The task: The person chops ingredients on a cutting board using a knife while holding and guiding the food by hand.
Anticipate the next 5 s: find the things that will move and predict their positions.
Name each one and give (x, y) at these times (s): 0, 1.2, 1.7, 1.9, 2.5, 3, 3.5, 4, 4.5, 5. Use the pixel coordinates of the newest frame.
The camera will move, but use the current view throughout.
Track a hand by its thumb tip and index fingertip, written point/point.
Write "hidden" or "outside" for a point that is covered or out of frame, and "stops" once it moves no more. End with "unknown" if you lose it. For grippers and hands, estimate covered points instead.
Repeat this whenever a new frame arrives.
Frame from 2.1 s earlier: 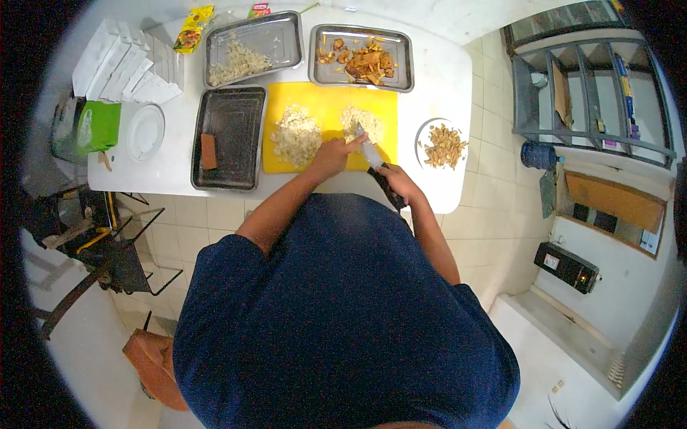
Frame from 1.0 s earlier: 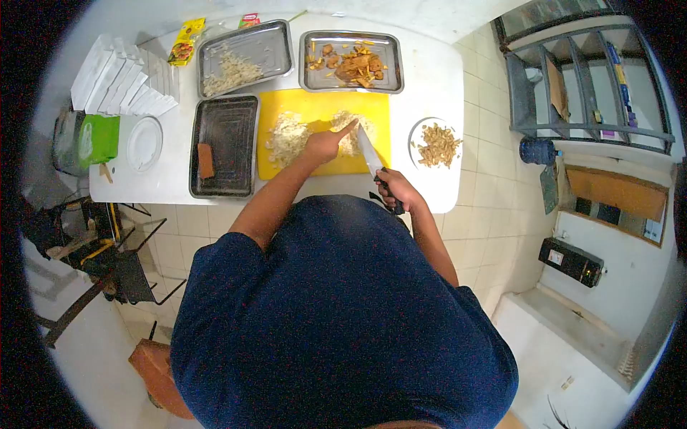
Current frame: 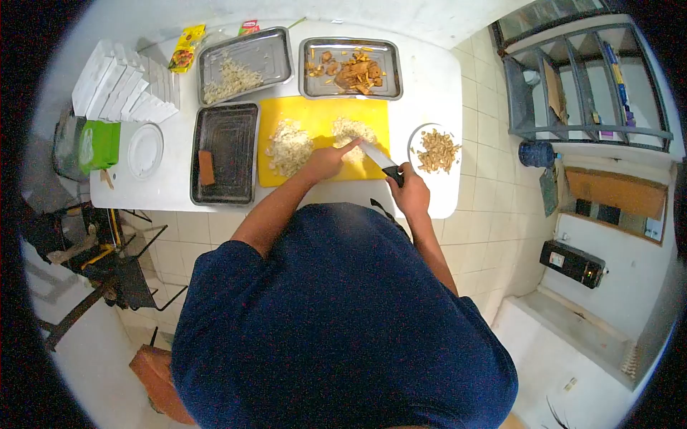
left hand: (337, 160)/(361, 140) (342, 161)/(365, 140) (340, 155)/(351, 126) (348, 164)/(363, 136) (341, 164)/(357, 135) (336, 164)/(343, 149) (332, 167)/(331, 147) stops
right hand: (390, 181)/(403, 174) (388, 178)/(400, 170) (395, 176)/(403, 178) (391, 172)/(386, 181) (390, 168)/(387, 176) (386, 167)/(392, 171) (389, 175)/(397, 176) (382, 174)/(389, 175) stops

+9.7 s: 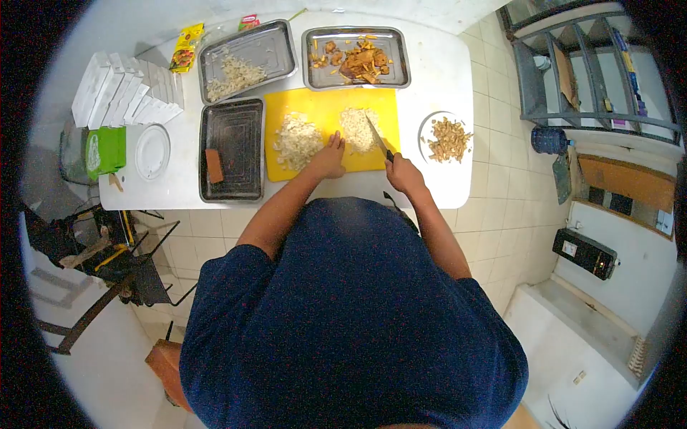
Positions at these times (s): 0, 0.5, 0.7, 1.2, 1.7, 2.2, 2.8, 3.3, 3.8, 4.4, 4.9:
kitchen knife with black handle: (382, 145) (373, 150) (375, 147) (372, 148) (373, 146) (368, 147) (378, 149) (378, 141) (382, 131) (373, 138) (379, 138)
right hand: (387, 163)/(397, 164) (377, 170)/(385, 170) (380, 163)/(388, 164) (378, 167)/(386, 167) (379, 162)/(388, 163) (375, 168)/(383, 166) (383, 168)/(391, 167) (385, 159)/(393, 161) (393, 146)/(402, 149) (386, 157)/(392, 153) (392, 149)/(399, 148)

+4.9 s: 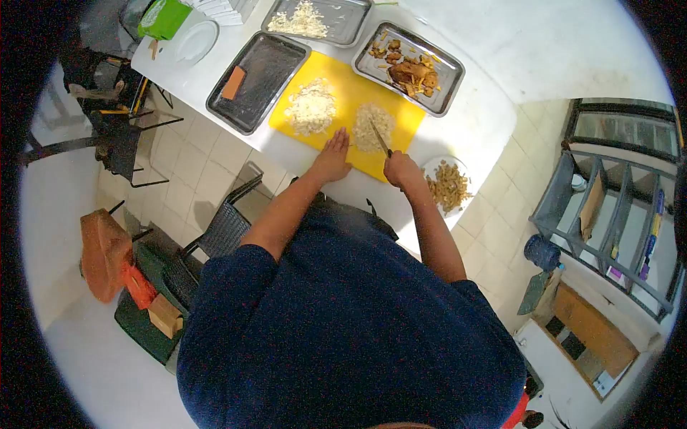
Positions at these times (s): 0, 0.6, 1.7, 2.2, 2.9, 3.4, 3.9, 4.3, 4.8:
left hand: (348, 164)/(345, 136) (347, 160)/(347, 136) (355, 152)/(353, 130) (358, 158)/(352, 131) stops

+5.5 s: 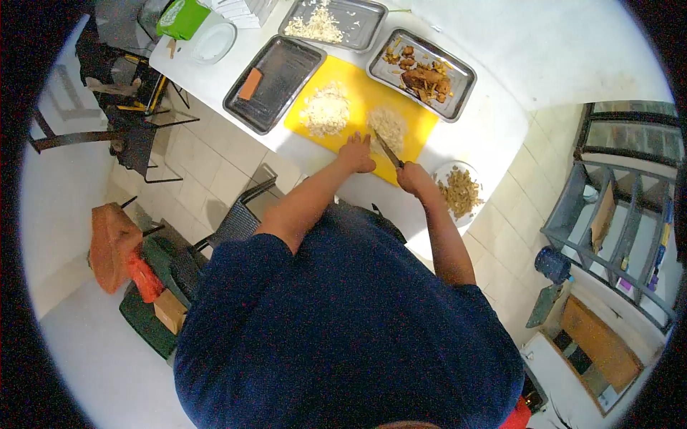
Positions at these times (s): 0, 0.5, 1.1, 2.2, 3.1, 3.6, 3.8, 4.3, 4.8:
kitchen knife with black handle: (392, 157) (385, 160) (381, 163) (386, 150) (401, 167) (391, 152) (397, 160) (410, 161) (413, 152)
left hand: (369, 164)/(365, 134) (361, 163)/(362, 138) (347, 156)/(354, 143) (354, 159)/(371, 140) (367, 134)/(393, 118) (376, 165)/(403, 153) (375, 160)/(398, 146) (384, 152)/(402, 127) (377, 145)/(385, 136)
right hand: (397, 171)/(406, 172) (390, 175)/(395, 177) (386, 180)/(392, 182) (388, 168)/(390, 172) (407, 182)/(404, 192) (397, 174)/(410, 173) (402, 182)/(415, 177) (416, 180)/(421, 184) (422, 162)/(409, 170)

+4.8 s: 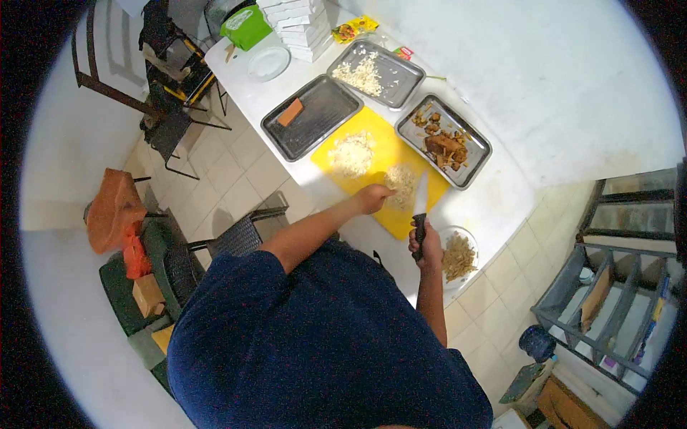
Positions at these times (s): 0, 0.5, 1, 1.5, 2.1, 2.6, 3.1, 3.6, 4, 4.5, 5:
kitchen knife with black handle: (420, 209) (406, 207) (400, 208) (398, 212) (386, 212) (386, 212) (384, 216) (384, 214) (383, 214) (390, 213) (383, 222)
left hand: (389, 197)/(399, 190) (392, 184)/(400, 193) (378, 165)/(403, 180) (384, 172)/(409, 196) (358, 196)/(356, 192) (354, 197)/(357, 191) (354, 184)/(356, 181) (358, 182)/(359, 181) (367, 180)/(367, 178) (366, 190)/(364, 188) (362, 192)/(365, 187)
right hand: (426, 220)/(413, 225) (401, 231)/(411, 224) (401, 231)/(408, 226) (396, 231)/(404, 225) (387, 231)/(393, 231) (384, 232)/(394, 231) (380, 236)/(390, 236) (377, 235)/(387, 235) (376, 230)/(379, 231) (385, 230)/(389, 230) (378, 239)/(384, 238)

